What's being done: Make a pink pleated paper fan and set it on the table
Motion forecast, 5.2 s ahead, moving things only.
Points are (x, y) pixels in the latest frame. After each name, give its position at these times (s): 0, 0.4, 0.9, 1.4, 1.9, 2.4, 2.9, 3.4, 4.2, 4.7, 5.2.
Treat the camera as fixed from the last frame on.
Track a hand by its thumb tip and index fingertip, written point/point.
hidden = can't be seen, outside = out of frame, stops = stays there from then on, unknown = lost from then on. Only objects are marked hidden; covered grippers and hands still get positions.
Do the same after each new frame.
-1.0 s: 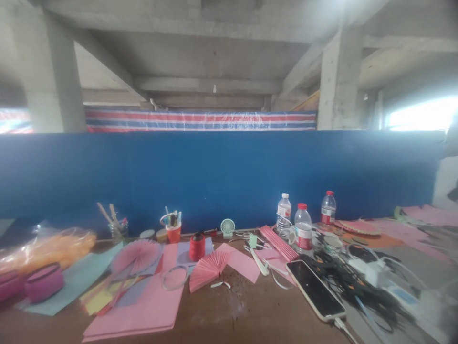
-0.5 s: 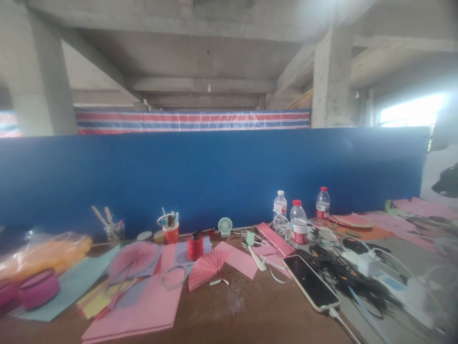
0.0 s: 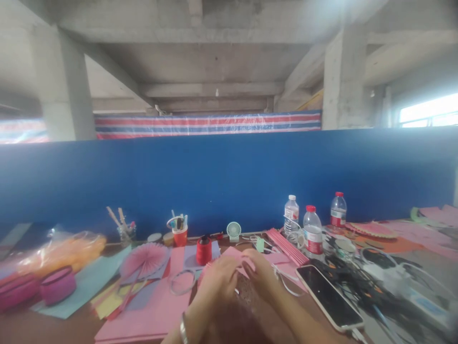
pink rectangular paper sheet: (240, 261) (243, 270) (254, 289) (255, 300) (257, 314) (260, 328) (250, 320) (247, 301) (236, 288) stops
white craft knife: (268, 267) (268, 267) (268, 267) (261, 257) (262, 257) (264, 256) (264, 256) (264, 256) (264, 256) (258, 253) (253, 251)
left hand: (239, 277)/(244, 272) (234, 291)/(233, 282) (243, 294)/(245, 292) (251, 314)/(248, 303) (250, 320)/(246, 312) (249, 331)/(247, 321) (247, 313)/(244, 296) (236, 287)/(237, 288) (230, 271)/(228, 268) stops
right hand: (244, 266)/(241, 261) (250, 281)/(249, 278) (255, 282)/(256, 276) (269, 270)/(264, 268) (268, 270)/(262, 261) (265, 271)/(259, 263) (260, 292)/(255, 283) (265, 256)/(263, 254) (255, 281)/(258, 264) (262, 275)/(268, 264) (262, 271)/(256, 257)

